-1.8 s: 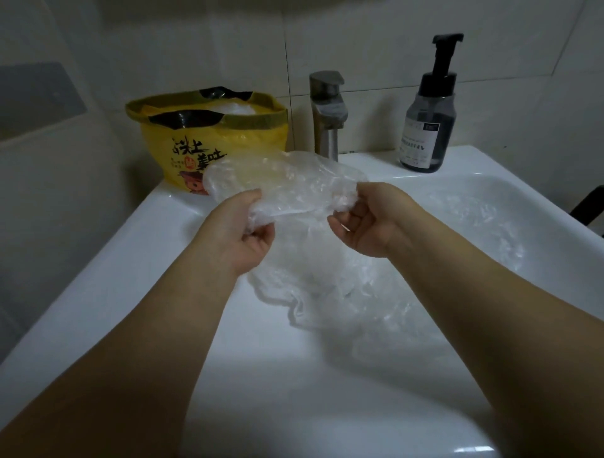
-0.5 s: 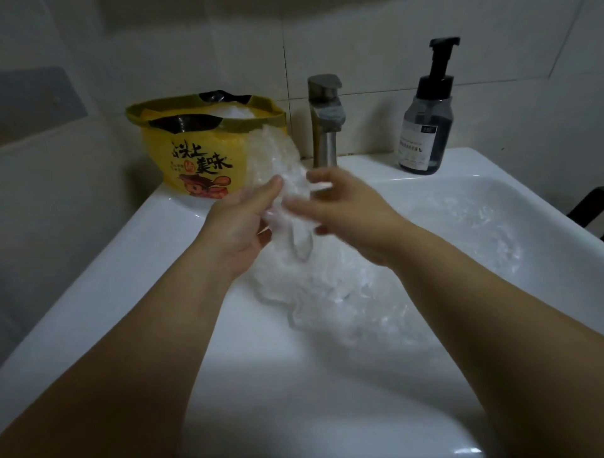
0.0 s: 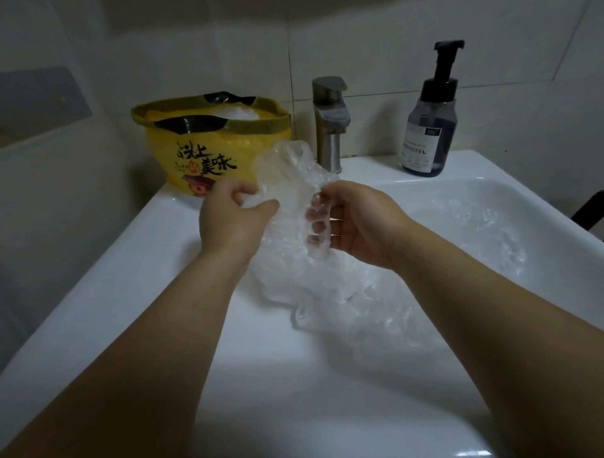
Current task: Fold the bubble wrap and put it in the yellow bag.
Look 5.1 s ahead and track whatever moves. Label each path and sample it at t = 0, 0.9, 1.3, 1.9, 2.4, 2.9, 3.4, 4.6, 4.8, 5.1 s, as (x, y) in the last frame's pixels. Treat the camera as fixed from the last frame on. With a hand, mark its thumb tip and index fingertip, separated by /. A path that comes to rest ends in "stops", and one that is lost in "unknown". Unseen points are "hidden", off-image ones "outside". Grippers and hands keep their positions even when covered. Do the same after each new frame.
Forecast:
clear plastic wrap: (293, 196) (296, 196) (302, 216) (314, 215) (319, 215) (303, 215) (302, 218) (250, 197) (251, 209) (264, 205)
left hand: (277, 193)/(256, 186) (272, 172)/(285, 164) (247, 179)/(262, 169) (257, 192)/(275, 199) (260, 192)/(253, 165) (257, 213)/(251, 208) (257, 185)/(269, 202) (285, 188)/(293, 200) (231, 171)/(239, 172) (245, 192)/(252, 190)
right hand: (317, 191)/(311, 205) (327, 171)/(316, 186) (333, 176)/(322, 182) (372, 184)/(360, 192) (383, 199)/(379, 188) (355, 218)/(354, 212) (362, 191)/(355, 186) (293, 252)/(294, 265) (302, 255)/(306, 267) (304, 231)/(304, 246)

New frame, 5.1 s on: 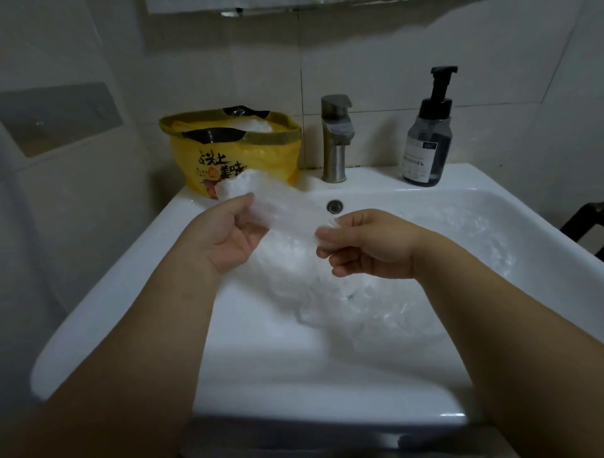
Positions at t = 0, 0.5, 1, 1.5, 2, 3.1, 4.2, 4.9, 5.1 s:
clear plastic wrap: (277, 205) (291, 223) (311, 218) (308, 218) (307, 212) (310, 218) (312, 207) (277, 186) (280, 197)
left hand: (260, 194)/(266, 193) (272, 207)/(277, 204) (306, 233)/(317, 207) (314, 211)/(318, 208) (313, 195)/(309, 198) (294, 198)/(296, 211) (296, 203)/(290, 213) (314, 186)/(343, 201) (280, 169)/(307, 180)
right hand: (312, 228)/(311, 241) (298, 247)/(277, 216) (301, 221)/(309, 223) (299, 225)/(333, 194) (315, 220)/(306, 218) (321, 216)/(325, 208) (330, 202)/(327, 207) (300, 213)/(304, 235) (295, 215)/(296, 234)

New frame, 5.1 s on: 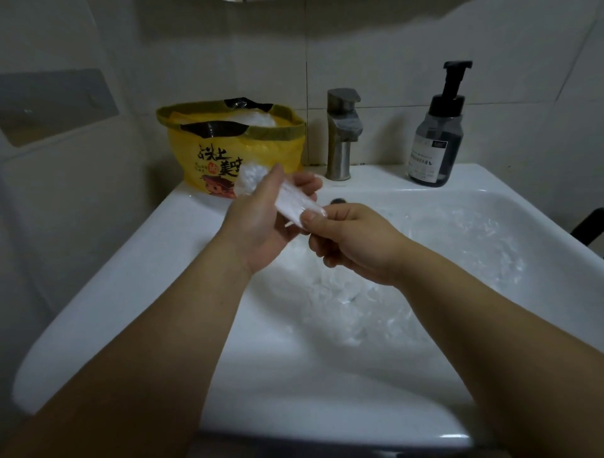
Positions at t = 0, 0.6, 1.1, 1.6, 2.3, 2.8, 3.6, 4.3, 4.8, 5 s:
clear plastic wrap: (283, 195) (304, 199) (309, 204) (316, 203) (308, 198) (317, 205) (316, 213) (319, 212) (316, 206) (308, 209)
left hand: (284, 166)/(313, 178) (291, 190)/(288, 199) (282, 211)/(300, 191) (301, 204)/(302, 200) (296, 196)/(295, 180) (300, 202)/(311, 192) (302, 214)/(307, 199) (293, 216)/(308, 213) (299, 202)/(302, 194) (301, 210)/(304, 193)
right hand: (299, 214)/(300, 234) (327, 204)/(324, 209) (338, 208)/(322, 209) (336, 212)/(333, 193) (330, 205)/(340, 199) (333, 208)/(332, 201) (339, 215)/(334, 203) (340, 213)/(332, 203) (338, 213)/(336, 200) (332, 218)/(328, 211)

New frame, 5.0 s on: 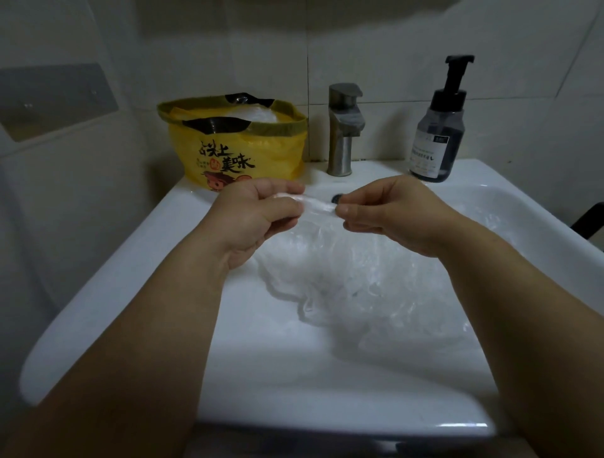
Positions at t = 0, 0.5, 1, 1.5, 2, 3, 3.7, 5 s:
clear plastic wrap: (311, 204) (280, 188) (275, 198) (223, 156) (215, 84) (243, 111) stops
clear plastic wrap: hidden hidden hidden hidden hidden hidden (325, 254) (339, 208)
left hand: (304, 204)/(307, 188) (344, 187)/(355, 211) (267, 154)/(282, 169) (200, 129)/(219, 136) (186, 100)/(192, 103) (198, 117)/(197, 106) (319, 213)/(322, 213) (339, 178)/(336, 188)
right hand: (335, 213)/(331, 205) (316, 205)/(310, 223) (294, 209)/(293, 231) (246, 165)/(248, 186) (237, 72)/(237, 83) (256, 74)/(271, 105) (337, 283)/(343, 228) (344, 162)/(334, 167)

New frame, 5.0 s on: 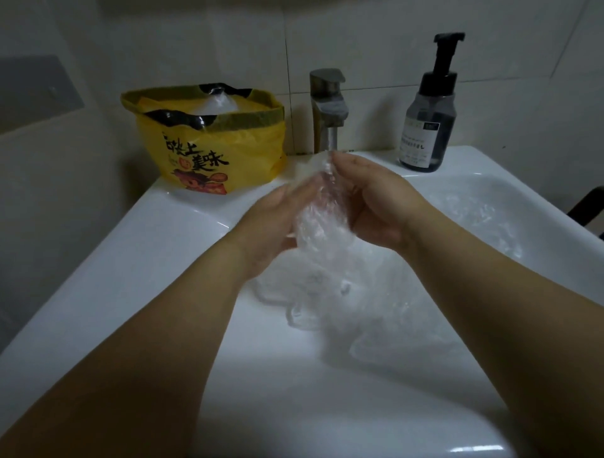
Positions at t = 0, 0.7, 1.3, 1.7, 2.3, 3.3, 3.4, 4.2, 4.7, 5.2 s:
clear plastic wrap: (323, 206) (311, 209) (313, 214) (316, 212) (330, 211) (322, 241) (327, 247) (302, 191) (319, 189) (307, 208)
left hand: (321, 174)/(320, 184) (288, 176)/(279, 194) (322, 171)/(312, 176) (287, 180)/(279, 187) (336, 226)/(305, 187) (313, 174)/(319, 186) (330, 206)/(328, 218) (257, 157)/(271, 167) (241, 161)/(252, 163) (264, 191)/(253, 195)
right hand: (326, 156)/(315, 162) (340, 147)/(317, 166) (313, 198)/(311, 159) (323, 188)/(324, 164) (349, 162)/(358, 145) (323, 164)/(313, 185) (318, 168)/(309, 191) (360, 134)/(324, 174) (382, 178)/(386, 154) (353, 221)/(356, 186)

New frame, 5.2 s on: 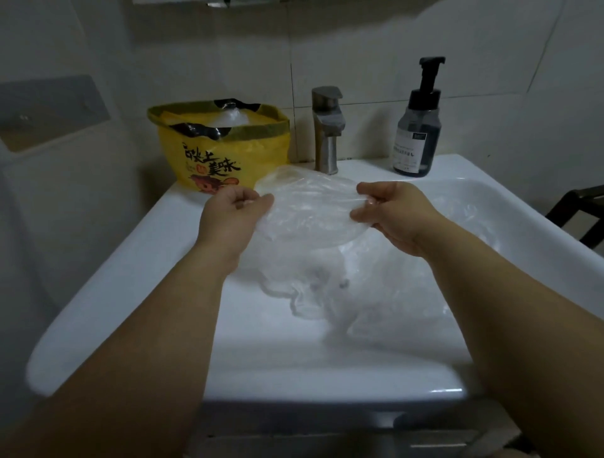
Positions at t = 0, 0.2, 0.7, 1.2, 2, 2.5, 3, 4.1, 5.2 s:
clear plastic wrap: (310, 206) (311, 209) (308, 202) (310, 213) (283, 190) (287, 207) (310, 197) (305, 194) (309, 224)
left hand: (272, 191)/(263, 194) (283, 210)/(276, 192) (259, 187)/(267, 181) (285, 220)/(292, 211) (334, 195)/(341, 207) (267, 171)/(283, 164) (304, 203)/(308, 193) (281, 218)/(293, 190) (311, 205)/(319, 206)
right hand: (350, 218)/(353, 188) (355, 206)/(358, 191) (361, 174)/(349, 184) (346, 197)/(353, 182) (305, 225)/(310, 232) (296, 217)/(293, 229) (325, 189)/(320, 200) (306, 194)/(307, 214) (306, 199)/(324, 180)

